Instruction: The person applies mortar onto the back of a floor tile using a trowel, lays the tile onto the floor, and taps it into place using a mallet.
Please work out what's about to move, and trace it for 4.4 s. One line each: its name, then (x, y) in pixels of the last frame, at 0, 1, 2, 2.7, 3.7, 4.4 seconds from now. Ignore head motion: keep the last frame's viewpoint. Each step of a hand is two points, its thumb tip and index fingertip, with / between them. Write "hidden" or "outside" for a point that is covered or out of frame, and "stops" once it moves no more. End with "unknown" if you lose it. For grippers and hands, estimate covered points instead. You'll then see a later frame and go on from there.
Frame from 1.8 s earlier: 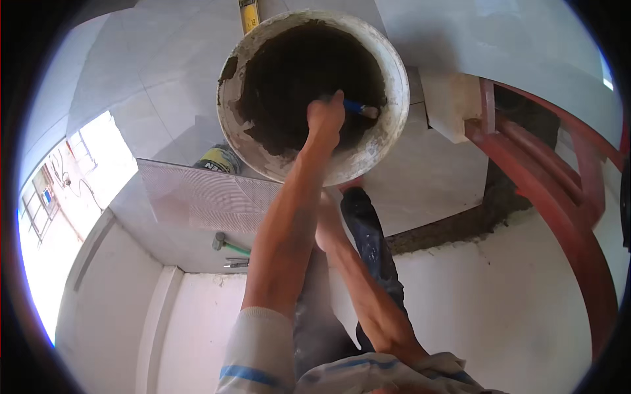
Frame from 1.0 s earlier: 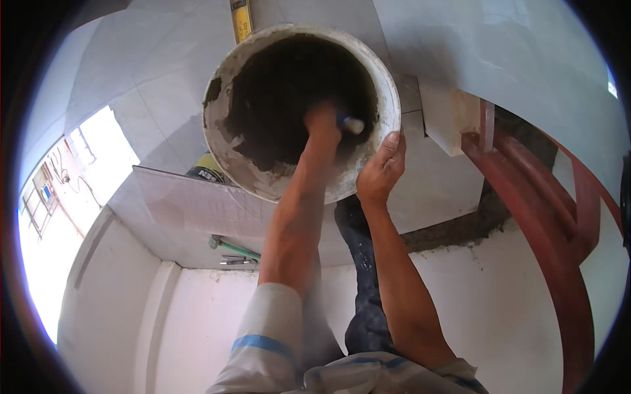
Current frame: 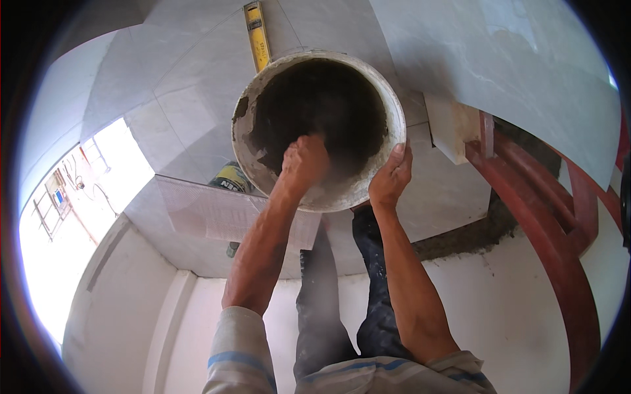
blue-handled trowel: (315, 138) (343, 118) (261, 262) (270, 248) (209, 234) (185, 235)
rectangular floor tile with ribbed back: (235, 214) (235, 214) (235, 214) (227, 221) (217, 216) (220, 210)
left hand: (319, 151)/(315, 149) (349, 119)/(347, 124) (260, 278)/(274, 276) (285, 263)/(277, 258) (214, 243)/(211, 242) (188, 243)/(198, 245)
right hand: (402, 146)/(400, 131) (399, 144)/(399, 131) (407, 155)/(413, 139) (311, 210)/(333, 198) (321, 207)/(340, 193) (337, 201)/(355, 190)

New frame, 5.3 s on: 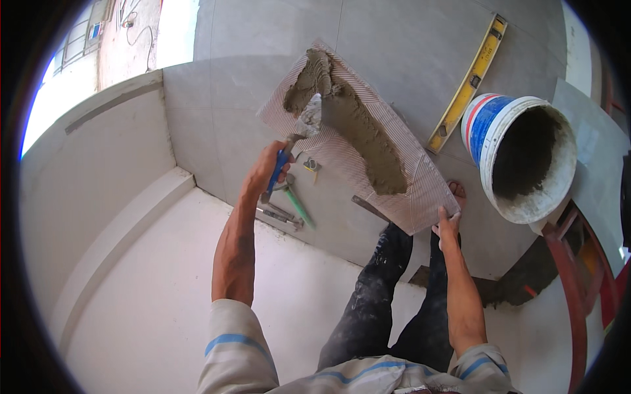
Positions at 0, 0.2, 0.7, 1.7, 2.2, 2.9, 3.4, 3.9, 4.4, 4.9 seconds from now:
blue-handled trowel: (299, 133) (290, 106) (341, 141) (380, 209) (379, 220) (403, 213) (376, 237) (372, 258) (396, 253) (355, 225)
rectangular floor tile with ribbed back: (360, 138) (355, 138) (361, 141) (415, 195) (415, 195) (384, 181) (375, 153) stops
left hand: (283, 138)/(290, 157) (275, 109)/(282, 130) (325, 144)/(329, 165) (375, 212)/(379, 222) (374, 237)/(375, 226) (396, 227)/(392, 225) (372, 253)/(363, 258) (380, 274)/(372, 278) (399, 275)/(384, 272) (356, 254)/(348, 243)
right hand: (442, 208)/(457, 208) (443, 212)/(452, 211) (446, 212)/(452, 210) (433, 310)/(445, 295) (424, 305)/(431, 294) (454, 197)/(441, 194) (455, 251)/(454, 244) (439, 337)/(454, 312) (420, 327)/(439, 307) (377, 328)/(390, 315)

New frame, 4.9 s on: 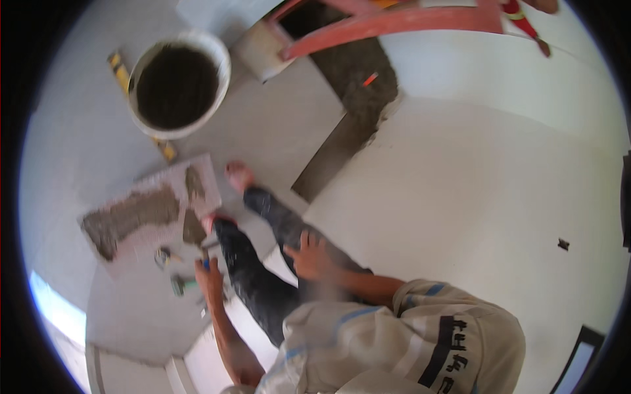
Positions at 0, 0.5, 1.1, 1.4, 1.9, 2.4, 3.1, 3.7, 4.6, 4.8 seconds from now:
blue-handled trowel: (200, 244) (195, 237) (199, 229) (180, 246) (130, 254) (113, 241) (135, 272) (134, 295) (125, 285) (144, 272)
left hand: (223, 252)/(216, 255) (211, 249)/(202, 255) (215, 241)/(206, 244) (187, 253)/(186, 259) (140, 253)/(148, 257) (122, 237)/(125, 239) (139, 270)/(146, 269) (135, 306)/(147, 303) (125, 296)/(136, 298) (140, 287)/(152, 289)
right hand: (305, 256)/(297, 240) (313, 278)/(304, 264) (321, 274)/(314, 260) (321, 272)/(314, 259) (317, 267)/(312, 254) (228, 149)/(236, 147) stops

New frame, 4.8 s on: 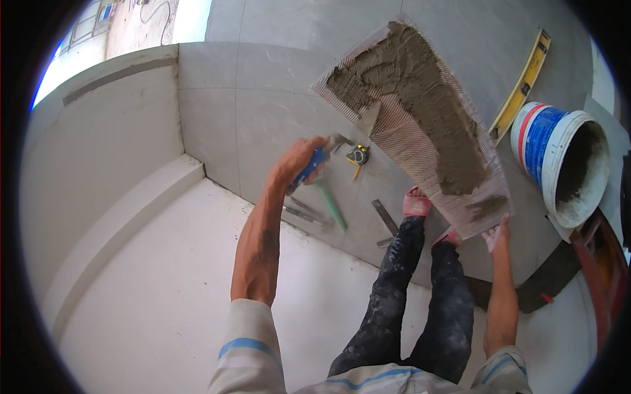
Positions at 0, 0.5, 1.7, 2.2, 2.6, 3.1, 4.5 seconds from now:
blue-handled trowel: (347, 139) (303, 100) (371, 95) (397, 172) (424, 203) (427, 185) (452, 159)
rectangular floor tile with ribbed back: (422, 125) (420, 126) (423, 127) (435, 133) (440, 137) (432, 132) (438, 143)
left hand: (318, 133)/(320, 155) (283, 100)/(287, 122) (357, 89)/(346, 116) (387, 182)/(377, 198) (404, 214)/(400, 211) (423, 203)/(413, 200) (450, 183)/(436, 182)
right hand: (507, 210)/(498, 214) (510, 209)/(501, 216) (507, 213)/(490, 213) (513, 206)/(498, 207) (509, 200)/(498, 200) (497, 204)/(495, 203) (495, 200)/(486, 198)

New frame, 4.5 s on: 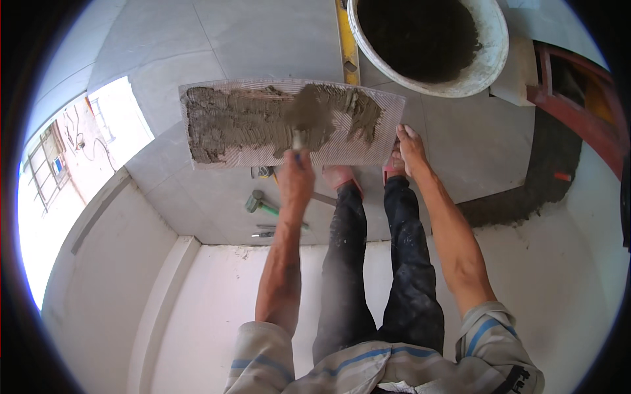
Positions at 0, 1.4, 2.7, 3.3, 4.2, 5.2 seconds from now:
blue-handled trowel: (301, 130) (361, 32) (337, 137) (337, 158) (350, 149) (349, 132)
rectangular floor tile with ribbed back: (293, 123) (294, 123) (294, 123) (291, 128) (303, 127) (309, 122)
left hand: (311, 152)/(303, 157) (388, 42)/(382, 42) (334, 171)/(318, 163) (344, 185)/(337, 176) (358, 173)/(345, 176) (332, 137)/(322, 140)
right hand: (399, 125)/(398, 127) (497, 56)/(503, 57) (462, 117)/(464, 115) (400, 129)/(387, 137) (411, 123)/(395, 127) (420, 108)/(394, 119)

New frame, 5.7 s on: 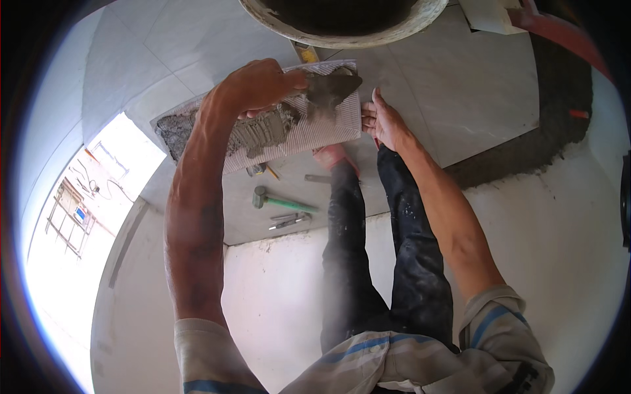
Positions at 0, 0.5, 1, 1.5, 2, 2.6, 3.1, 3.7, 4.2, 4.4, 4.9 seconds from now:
blue-handled trowel: (315, 89) (315, 86) (303, 116) (311, 131) (320, 153) (330, 153) (330, 135) (257, 126) (326, 162) (339, 148) (262, 165)
rectangular floor tile with ribbed back: (264, 118) (272, 117) (274, 112) (256, 123) (247, 133) (238, 137) (226, 144) (231, 142) (218, 149) (206, 160) (200, 167)
left hand: (296, 78)/(282, 97) (301, 68)/(291, 75) (284, 107)/(270, 125) (293, 133)/(279, 143) (312, 168)/(299, 175) (334, 180)/(322, 183) (345, 155)/(335, 159) (245, 141)/(256, 155) (330, 184)/(323, 182) (350, 170)/(341, 175) (273, 182)/(271, 190)
right hand: (376, 88)/(355, 106) (367, 106)/(348, 122) (375, 107)/(351, 126) (377, 99)/(357, 120) (376, 98)/(365, 113) (380, 102)/(363, 116) (376, 102)/(360, 118) (372, 109)/(367, 109) (372, 107)/(366, 115) (371, 107)/(365, 118) (377, 101)/(374, 110)

